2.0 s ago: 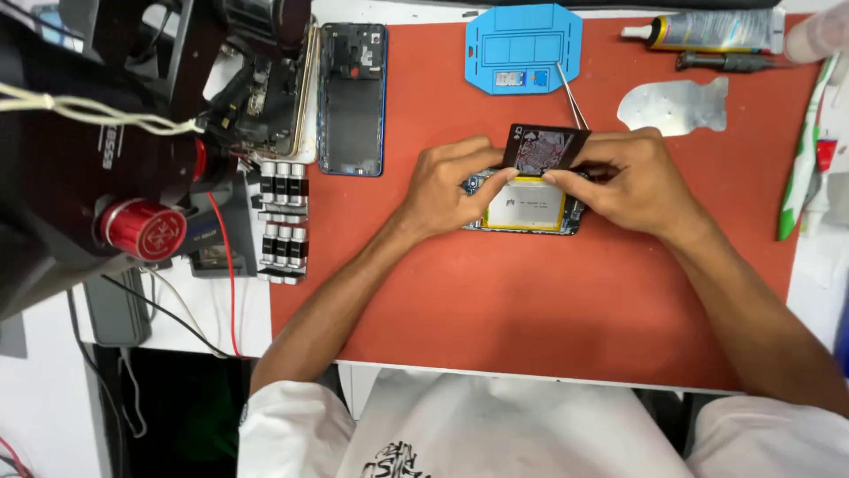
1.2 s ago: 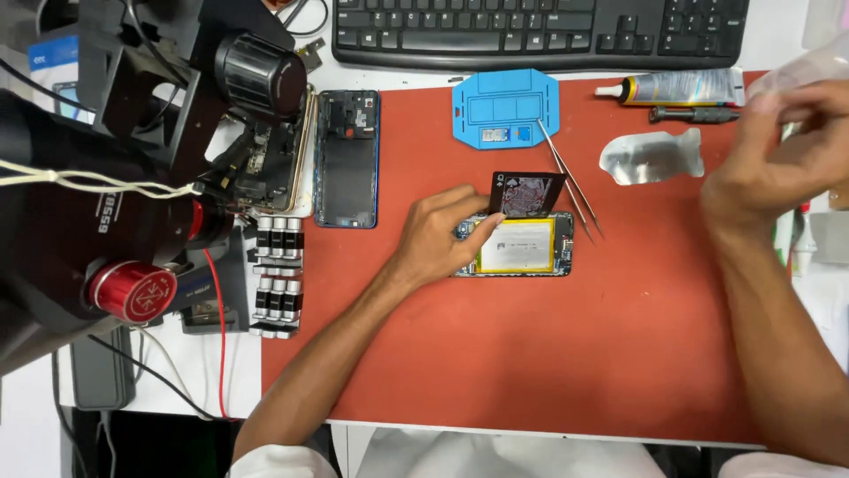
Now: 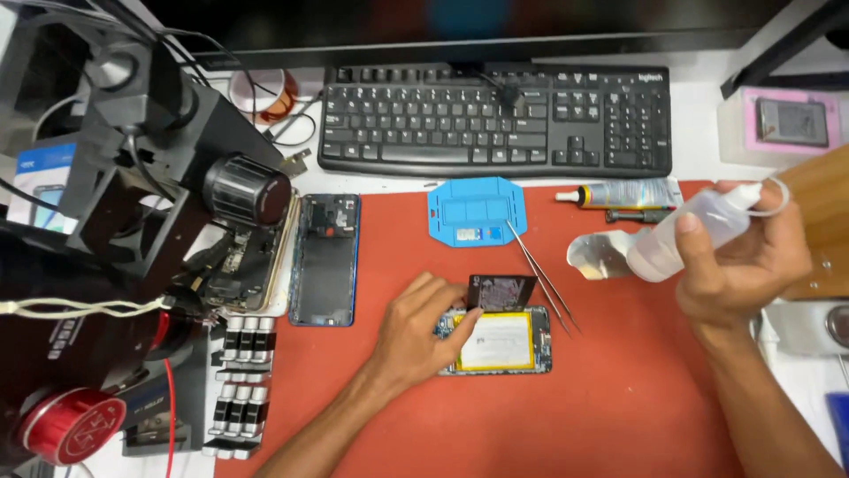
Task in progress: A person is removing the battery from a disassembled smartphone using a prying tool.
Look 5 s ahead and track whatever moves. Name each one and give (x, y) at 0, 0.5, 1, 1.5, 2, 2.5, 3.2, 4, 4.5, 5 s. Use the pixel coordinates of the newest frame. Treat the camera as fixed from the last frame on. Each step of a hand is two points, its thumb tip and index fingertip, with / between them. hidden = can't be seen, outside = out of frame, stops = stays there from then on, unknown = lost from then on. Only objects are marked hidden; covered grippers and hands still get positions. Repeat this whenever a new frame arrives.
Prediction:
translucent plastic squeeze bottle: (690, 231) (661, 284) (584, 370) (516, 410) (515, 401) (521, 398) (557, 373) (575, 365) (571, 365) (567, 366)
left hand: (479, 307)/(467, 297) (483, 306)/(468, 303) (479, 313)/(467, 261) (498, 366)/(501, 342) (484, 354)/(492, 367) (479, 349)/(488, 367) (466, 333)/(469, 308) (477, 306)/(464, 311) (473, 305)/(462, 308) (473, 306)/(460, 316)
right hand: (694, 211)/(727, 191) (639, 266)/(677, 246) (546, 371)/(562, 320) (496, 426)/(497, 373) (492, 409)/(488, 368) (497, 405)/(490, 362) (523, 381)/(515, 329) (548, 367)/(541, 332) (544, 362)/(538, 334) (537, 359)/(534, 333)

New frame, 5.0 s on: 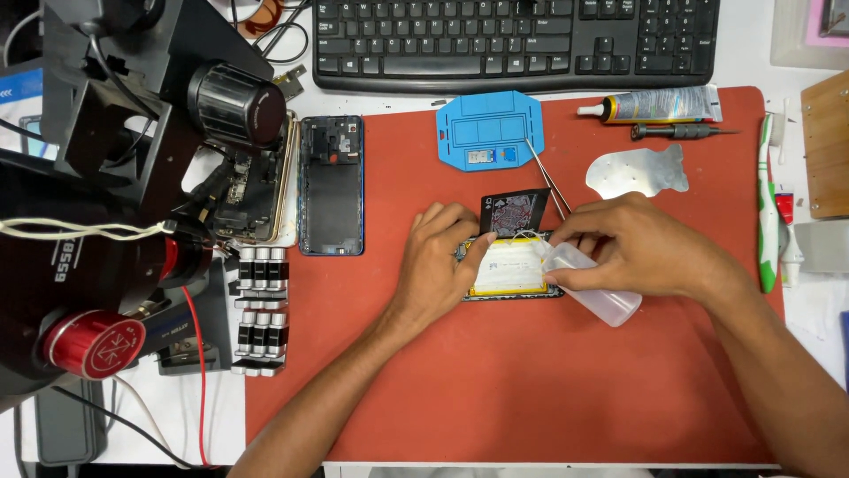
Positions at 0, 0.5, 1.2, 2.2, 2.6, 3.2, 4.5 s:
translucent plastic squeeze bottle: (592, 284) (589, 282) (558, 287) (555, 271) (537, 289) (538, 294) (545, 297)
left hand: (490, 232)/(477, 243) (488, 231)/(480, 240) (481, 230)/(483, 247) (435, 233)/(457, 207) (496, 291)/(485, 257) (486, 248)/(498, 250) (485, 246)/(495, 248)
right hand: (555, 283)/(553, 258) (552, 281)/(549, 256) (522, 279)/(525, 250) (547, 282)/(537, 239) (524, 304)/(517, 258) (520, 310)/(516, 261) (524, 300)/(516, 267)

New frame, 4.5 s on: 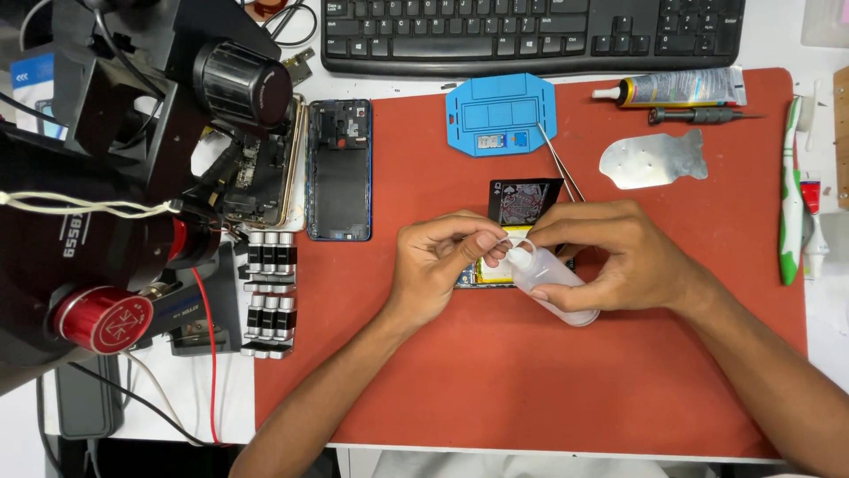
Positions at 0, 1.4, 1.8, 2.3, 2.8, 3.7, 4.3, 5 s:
black playing card: (523, 200) (523, 200) (523, 200) (523, 200) (523, 200) (533, 229) (535, 246) (533, 247)
translucent plastic squeeze bottle: (553, 284) (602, 228) outside (833, 51) (781, 82) stops
left hand: (493, 232)/(503, 234) (476, 217)/(474, 205) (469, 197)/(464, 179) (499, 269)/(473, 207) (500, 301)/(474, 221) (488, 294)/(482, 238) (486, 294)/(481, 244) (488, 293)/(483, 246)
right hand: (531, 288)/(524, 253) (594, 250)/(608, 196) outside (826, 42)/outside (772, 61)/(747, 88) (514, 230)/(517, 237) (519, 230)/(517, 239) (515, 231)/(510, 242)

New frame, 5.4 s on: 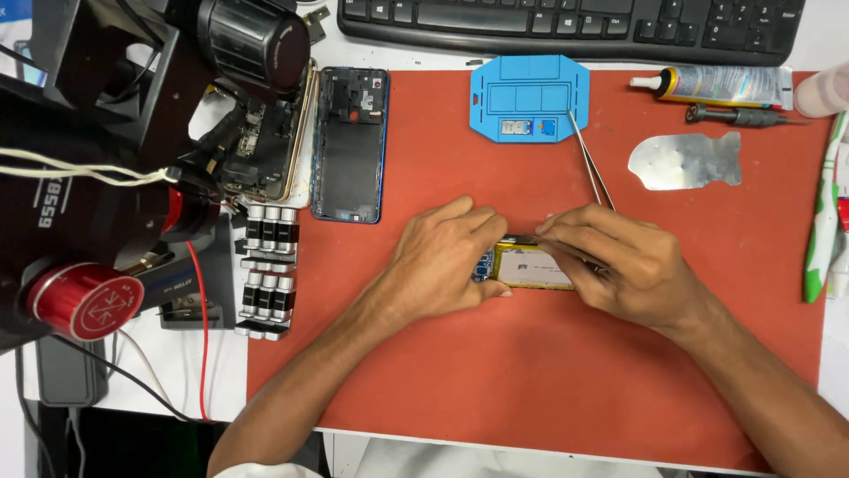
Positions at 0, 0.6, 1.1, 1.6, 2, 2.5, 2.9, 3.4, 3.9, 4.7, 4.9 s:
black playing card: (568, 251) (562, 258) (551, 256) (588, 246) (580, 276) (580, 274) (580, 276) (577, 269) (565, 272) (552, 275) (557, 283)
right hand: (544, 238)/(544, 243) (537, 235)/(534, 247) (529, 235)/(526, 247) (570, 232)/(570, 234) (588, 266)/(556, 243) (590, 254)/(557, 240) (592, 257)/(558, 242) (552, 253)/(552, 246) (561, 250)/(544, 246) (579, 269)/(531, 248) (580, 280)/(537, 252)

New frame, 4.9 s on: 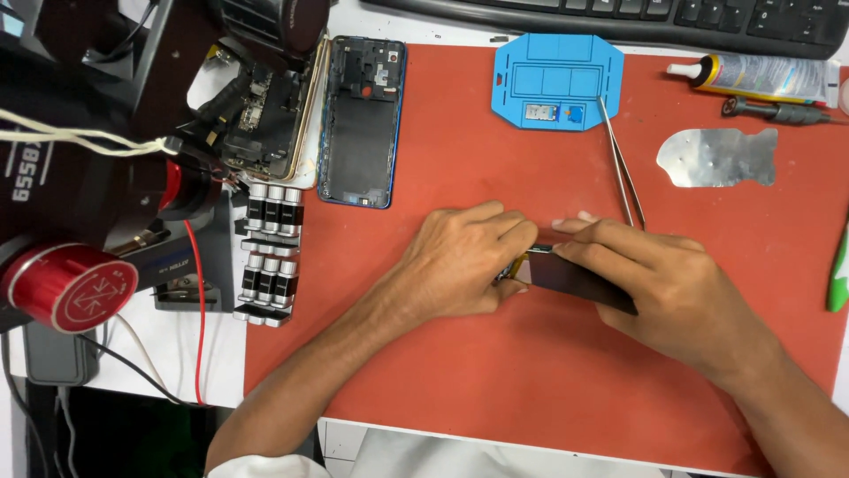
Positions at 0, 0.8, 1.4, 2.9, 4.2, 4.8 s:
black playing card: (576, 279) (594, 273) (571, 275) (585, 256) (591, 234) (568, 217)
opened smartphone with yellow-edged battery: (525, 266) (539, 267) (527, 261) (544, 264) stops
left hand: (518, 277)/(509, 251) (520, 282)/(512, 246) (517, 276)/(512, 249) (523, 288)/(503, 243) (522, 284)/(507, 242) (520, 282)/(527, 227)
right hand: (601, 277)/(560, 246) (583, 255)/(579, 255) (600, 271)/(565, 252) (613, 242)/(589, 243) (563, 238)/(595, 253) (552, 236)/(559, 222)

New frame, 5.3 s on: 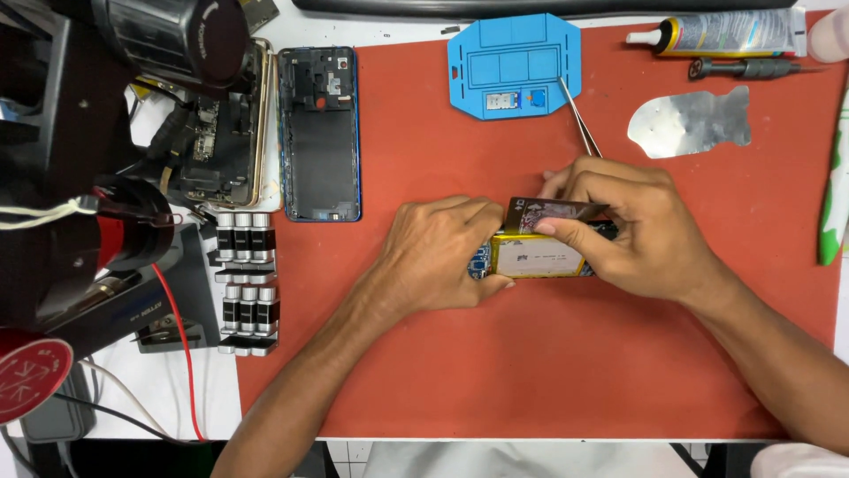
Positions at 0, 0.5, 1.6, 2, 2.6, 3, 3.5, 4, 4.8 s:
black playing card: (548, 216) (548, 204) (545, 202) (542, 204) (542, 202) (560, 200) (568, 200) (560, 203) (566, 208)
left hand: (507, 282)/(495, 225) (508, 285)/(486, 228) (507, 279)/(482, 235) stops
right hand: (540, 221)/(573, 226) (545, 206)/(556, 198) (538, 204)/(555, 216) (536, 205)/(560, 221) (536, 204)/(537, 208) (554, 200)/(580, 217) (564, 195)/(595, 216) (554, 193)/(583, 211) (560, 197)/(576, 194)

